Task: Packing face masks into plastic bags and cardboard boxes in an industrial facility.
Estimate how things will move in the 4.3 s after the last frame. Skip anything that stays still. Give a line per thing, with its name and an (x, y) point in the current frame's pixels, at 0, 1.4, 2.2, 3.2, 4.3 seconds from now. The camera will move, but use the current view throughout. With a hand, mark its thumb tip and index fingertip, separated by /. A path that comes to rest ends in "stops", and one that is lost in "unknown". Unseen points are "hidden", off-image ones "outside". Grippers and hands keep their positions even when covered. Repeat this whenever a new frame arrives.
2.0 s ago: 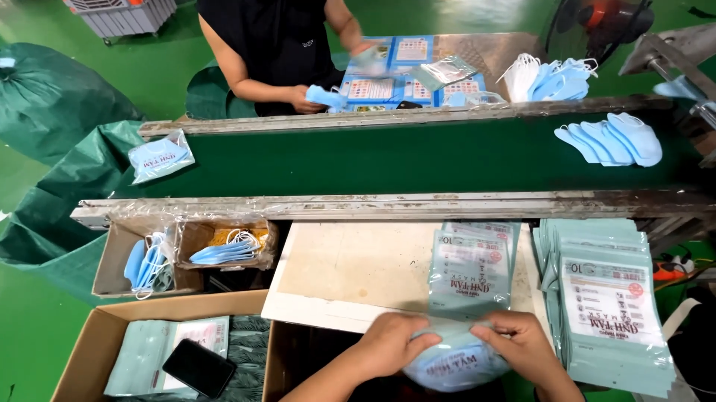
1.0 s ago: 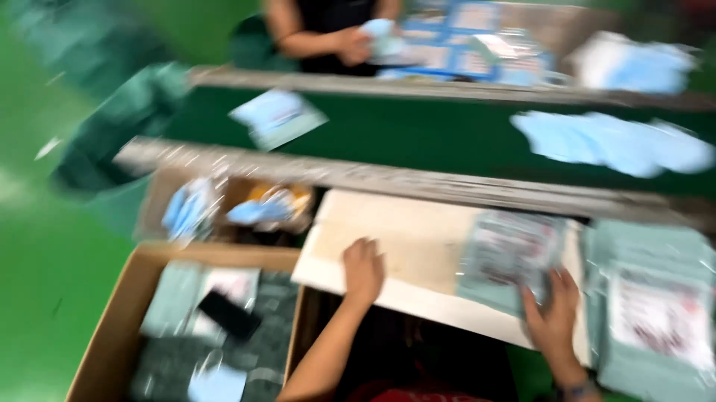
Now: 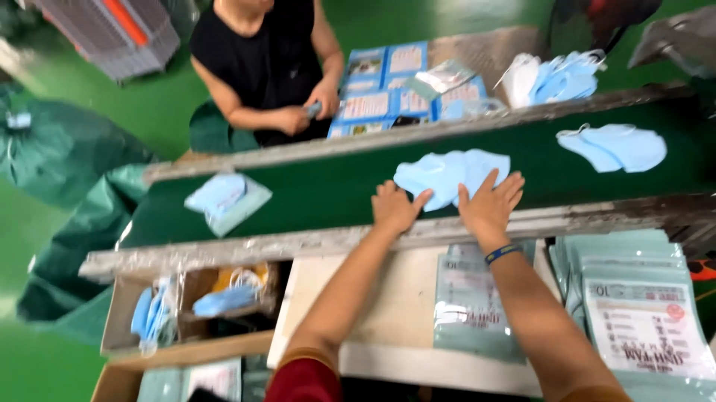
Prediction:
stack of blue face masks: (451, 176) (363, 334) (373, 338) (429, 382) (382, 335)
printed plastic mask bag: (473, 304) (473, 304) (473, 304) (461, 292) (450, 317)
left hand: (432, 194)/(400, 194) (393, 351)/(376, 295) (394, 343)/(388, 315) (436, 396)/(450, 349) (420, 336)/(424, 324)
right hand: (460, 185)/(496, 169) (395, 354)/(407, 320) (405, 355)/(406, 329) (482, 344)/(482, 337) (423, 355)/(418, 321)

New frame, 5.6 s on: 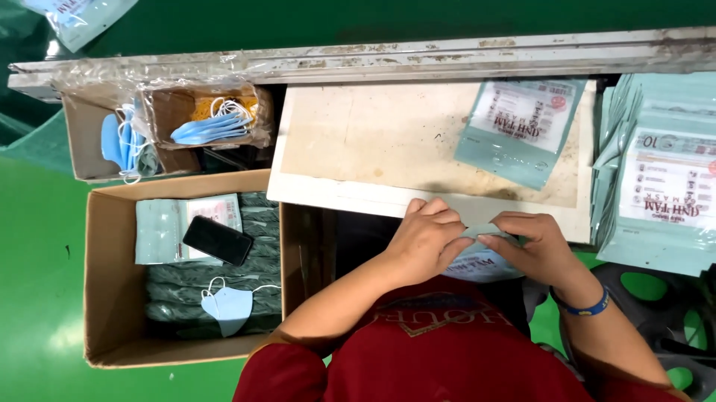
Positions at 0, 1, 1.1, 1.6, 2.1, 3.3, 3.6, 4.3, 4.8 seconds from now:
printed plastic mask bag: (479, 246) outside stops
left hand: (469, 247)/(462, 243) (393, 147)/(377, 115) (399, 153)/(387, 123) (389, 162)/(381, 143) (385, 163)/(378, 143) (384, 166)/(378, 147) (384, 165)/(377, 146) (403, 113)/(389, 86) outside
right hand: (486, 241)/(488, 235) (540, 167)/(582, 146) (531, 166)/(581, 144) (515, 167)/(561, 142) (512, 169)/(558, 145) (517, 172)/(557, 150) (548, 145)/(586, 110) (473, 18)/(496, 5) (480, 9)/outside

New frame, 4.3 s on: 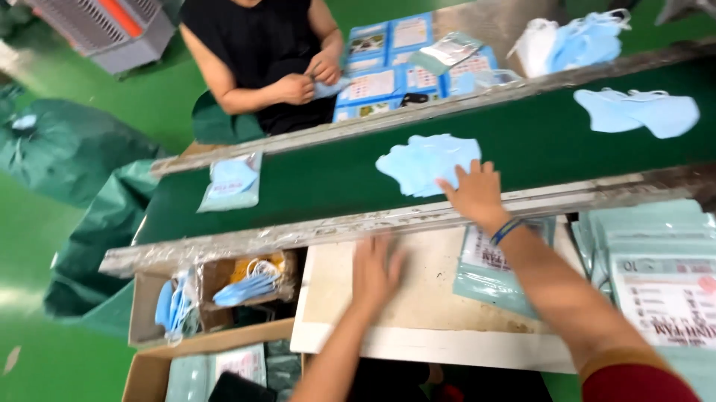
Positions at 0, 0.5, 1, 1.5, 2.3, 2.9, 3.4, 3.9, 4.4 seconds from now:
stack of blue face masks: (428, 164) (437, 153) (406, 302) (411, 342) (425, 326) (471, 381) (490, 379) (436, 335) (432, 305)
printed plastic mask bag: (498, 268) (498, 268) (498, 268) (498, 268) (498, 268) (496, 269) (481, 281) (474, 303) (469, 285)
left hand: (401, 254)/(388, 234) (446, 165)/(417, 153) (414, 323)/(396, 271) (414, 345)/(407, 310) (409, 370)/(401, 302) (461, 374)/(468, 342) (490, 376)/(488, 353) (439, 325)/(439, 309) (439, 310)/(443, 301)
right hand: (447, 178)/(463, 166) (448, 174)/(457, 161) (431, 325)/(423, 285) (433, 340)/(429, 312) (437, 348)/(434, 325) (499, 307)/(498, 302) (486, 290)/(473, 278) (478, 299)/(467, 287) (440, 319)/(434, 286)

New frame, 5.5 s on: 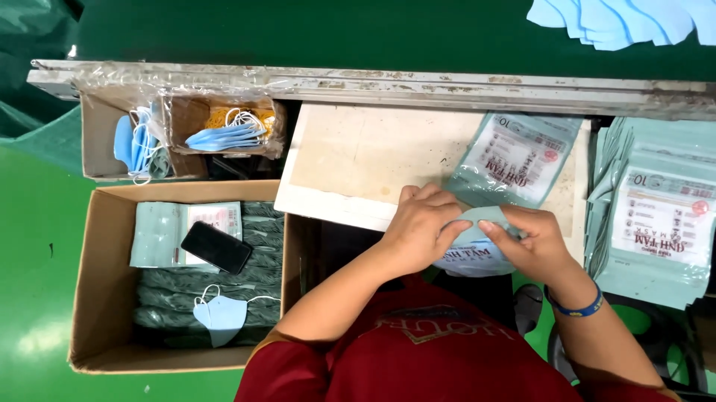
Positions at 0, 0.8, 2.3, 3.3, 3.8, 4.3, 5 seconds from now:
printed plastic mask bag: (479, 240) (507, 240) (159, 17) stops
stack of blue face masks: hidden hidden outside outside outside outside (476, 19)
left hand: (466, 228)/(458, 224) (467, 227)/(458, 223) (385, 163)/(366, 137) (381, 171)/(367, 152) (385, 168)/(370, 149) (384, 170)/(370, 151) (422, 117)/(400, 89)
right hand: (485, 227)/(482, 219) (545, 214)/(542, 212) (543, 180)/(574, 166) (531, 185)/(565, 168) (532, 183)/(566, 168) (537, 174)/(572, 151) (508, 46)/(524, 37)

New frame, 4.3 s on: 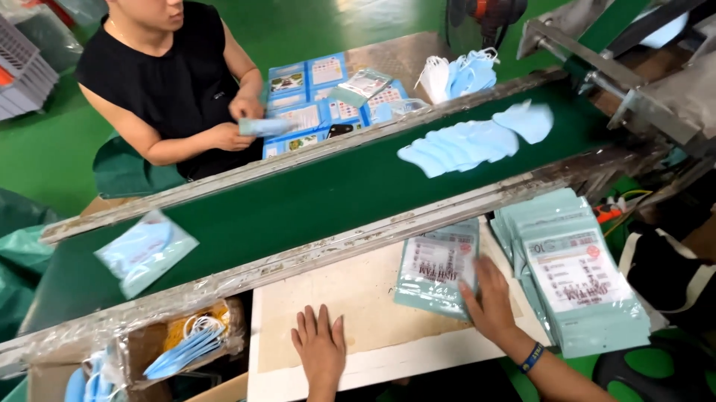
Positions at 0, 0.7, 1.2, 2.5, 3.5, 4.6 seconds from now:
stack of blue face masks: (459, 147) (366, 189) (384, 181) (388, 333) (392, 369) (386, 320)
printed plastic mask bag: (437, 268) (437, 268) (437, 268) (437, 268) (433, 273) (424, 297)
left hand: (339, 322)/(322, 308) (350, 269)/(327, 253) (393, 193)/(366, 182) (375, 356)/(363, 320) (381, 373)/(383, 337) (390, 326)/(391, 317)
right hand: (463, 282)/(478, 255) (396, 198)/(406, 187) (396, 194)/(401, 187) (393, 342)/(386, 322) (441, 317)/(441, 310) (394, 339)/(387, 306)

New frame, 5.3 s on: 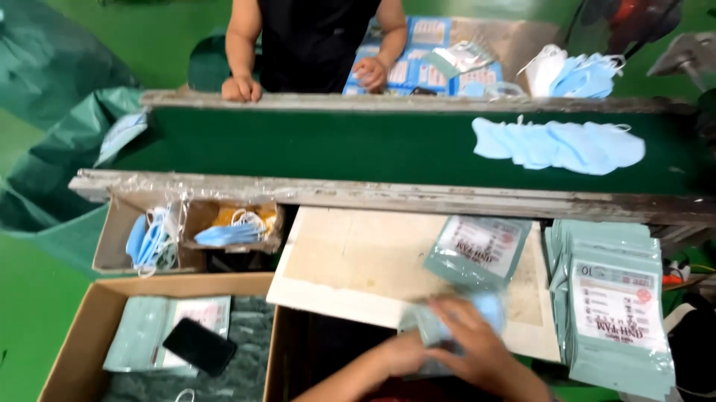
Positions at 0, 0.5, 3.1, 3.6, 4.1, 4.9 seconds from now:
printed plastic mask bag: (459, 318) (463, 349) (332, 136) stops
left hand: (446, 346)/(457, 339) (445, 330)/(444, 307) (358, 259)/(349, 244) (356, 261)/(347, 246) stops
right hand: (431, 348)/(426, 302) (459, 326)/(456, 323) unknown

